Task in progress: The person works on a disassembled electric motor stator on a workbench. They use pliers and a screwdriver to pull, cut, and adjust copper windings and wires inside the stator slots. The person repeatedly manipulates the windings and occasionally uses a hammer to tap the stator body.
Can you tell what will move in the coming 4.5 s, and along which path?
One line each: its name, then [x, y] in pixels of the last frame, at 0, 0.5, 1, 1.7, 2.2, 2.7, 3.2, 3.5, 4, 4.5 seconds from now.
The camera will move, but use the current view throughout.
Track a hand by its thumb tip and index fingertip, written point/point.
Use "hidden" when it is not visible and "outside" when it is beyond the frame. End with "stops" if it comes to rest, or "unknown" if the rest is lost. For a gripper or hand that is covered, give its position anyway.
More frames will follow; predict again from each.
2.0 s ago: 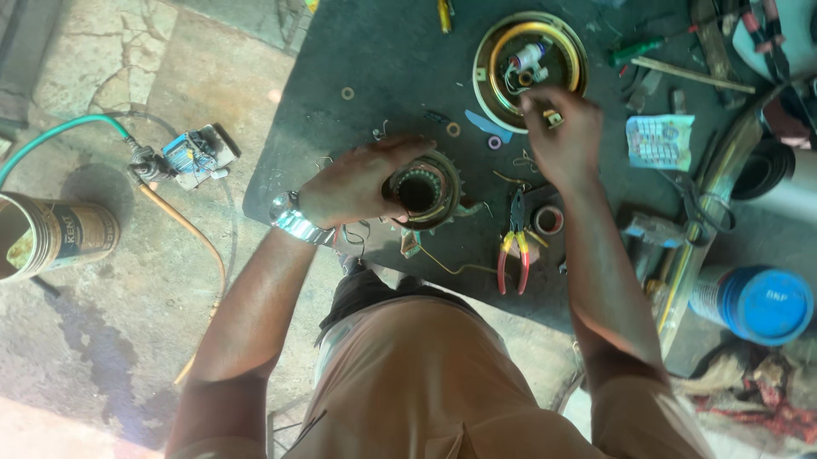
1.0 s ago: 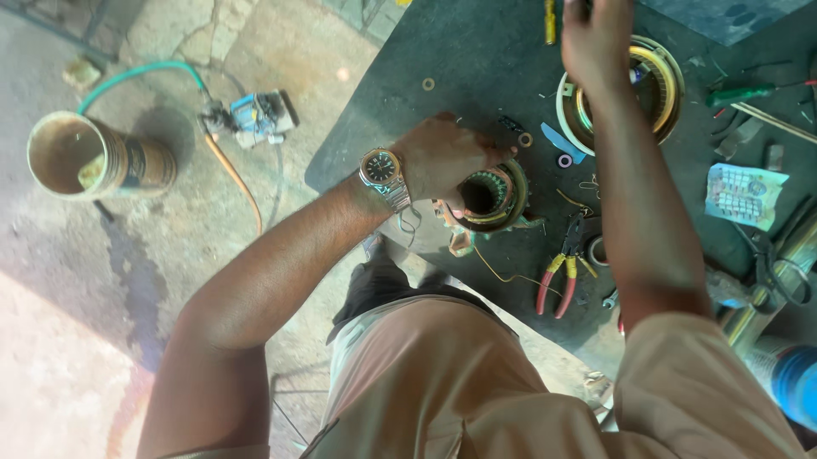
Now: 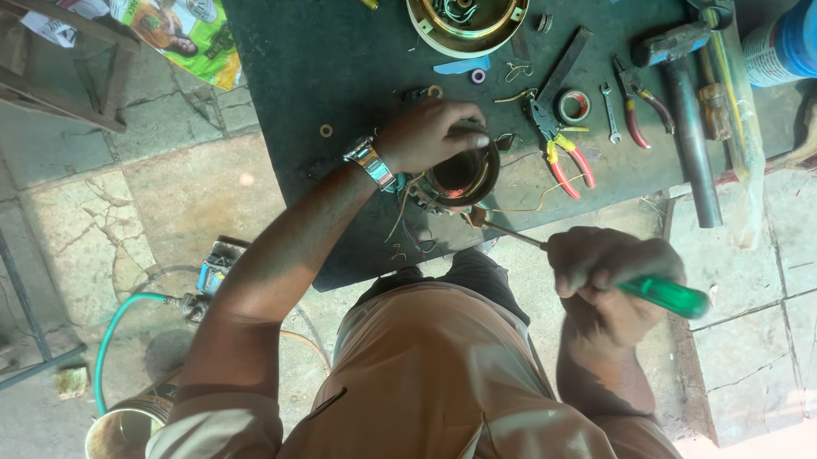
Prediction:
green-handled screwdriver: [606, 273] [460, 214] [577, 181] [601, 125] [518, 61] [638, 189] [551, 190] [551, 197] [559, 233] [563, 234]
left hand: [485, 144]/[480, 129] [466, 123]/[459, 115] [438, 118]/[430, 111] [440, 121]/[436, 104] [464, 120]/[460, 121] [457, 112]/[455, 111] [464, 109]/[457, 109] [471, 118]/[452, 115] [469, 114]/[447, 126] [467, 113]/[447, 125]
right hand: [593, 289]/[595, 278] [462, 213]/[445, 188] [545, 166]/[539, 163] [567, 98]/[558, 96] [486, 50]/[491, 59] [773, 211]/[651, 197] [612, 198]/[558, 196] [590, 213]/[559, 218] [592, 279]/[582, 269] [593, 272]/[586, 274]

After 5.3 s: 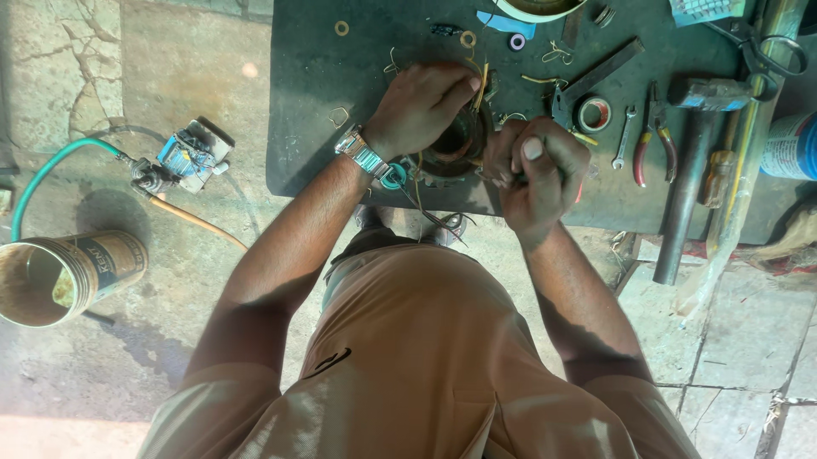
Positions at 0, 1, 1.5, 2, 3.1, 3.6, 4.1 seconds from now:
round motor stator with copper windings: [454, 134] [459, 145] [462, 153] [467, 146] [446, 134] [452, 133] [453, 132]
green-handled screwdriver: [513, 166] [496, 88] [494, 88] [501, 112] [495, 173] [598, 202] [573, 189]
left hand: [475, 84]/[472, 90] [460, 101]/[468, 102] [477, 155]/[479, 119] [456, 163]/[449, 89] [462, 161]/[458, 131] [443, 181]/[447, 165] [443, 182]/[449, 157]
right hand: [535, 139]/[524, 164] [485, 38]/[486, 51] [487, 27]/[484, 47] [525, 36]/[525, 72] [469, 168]/[471, 162] [608, 155]/[593, 144] [688, 179]/[661, 176]

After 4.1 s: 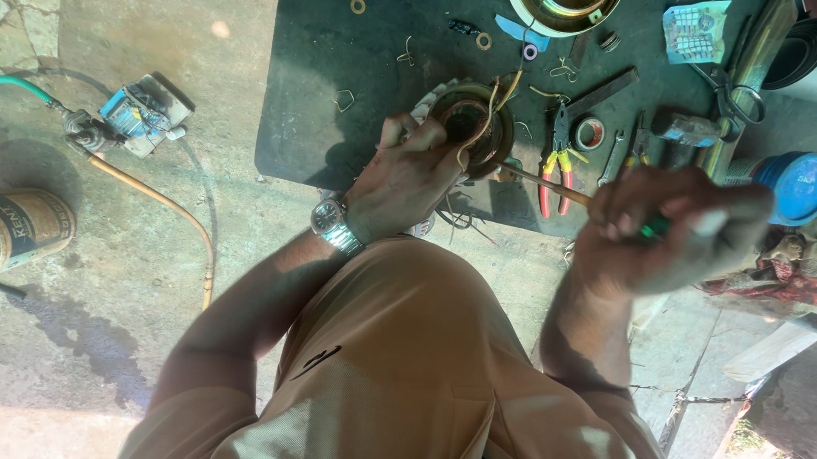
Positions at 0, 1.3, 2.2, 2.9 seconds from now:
round motor stator with copper windings: [468, 130] [471, 136] [490, 129] [491, 124]
green-handled screwdriver: [603, 207] [667, 194] [744, 210] [647, 137]
left hand: [450, 179]/[460, 155] [453, 175]/[457, 163] [468, 178]/[473, 168] [480, 166]/[479, 152]
right hand: [716, 212]/[686, 206] [784, 200]/[761, 183] [775, 193]/[770, 199] [560, 189]/[590, 164]

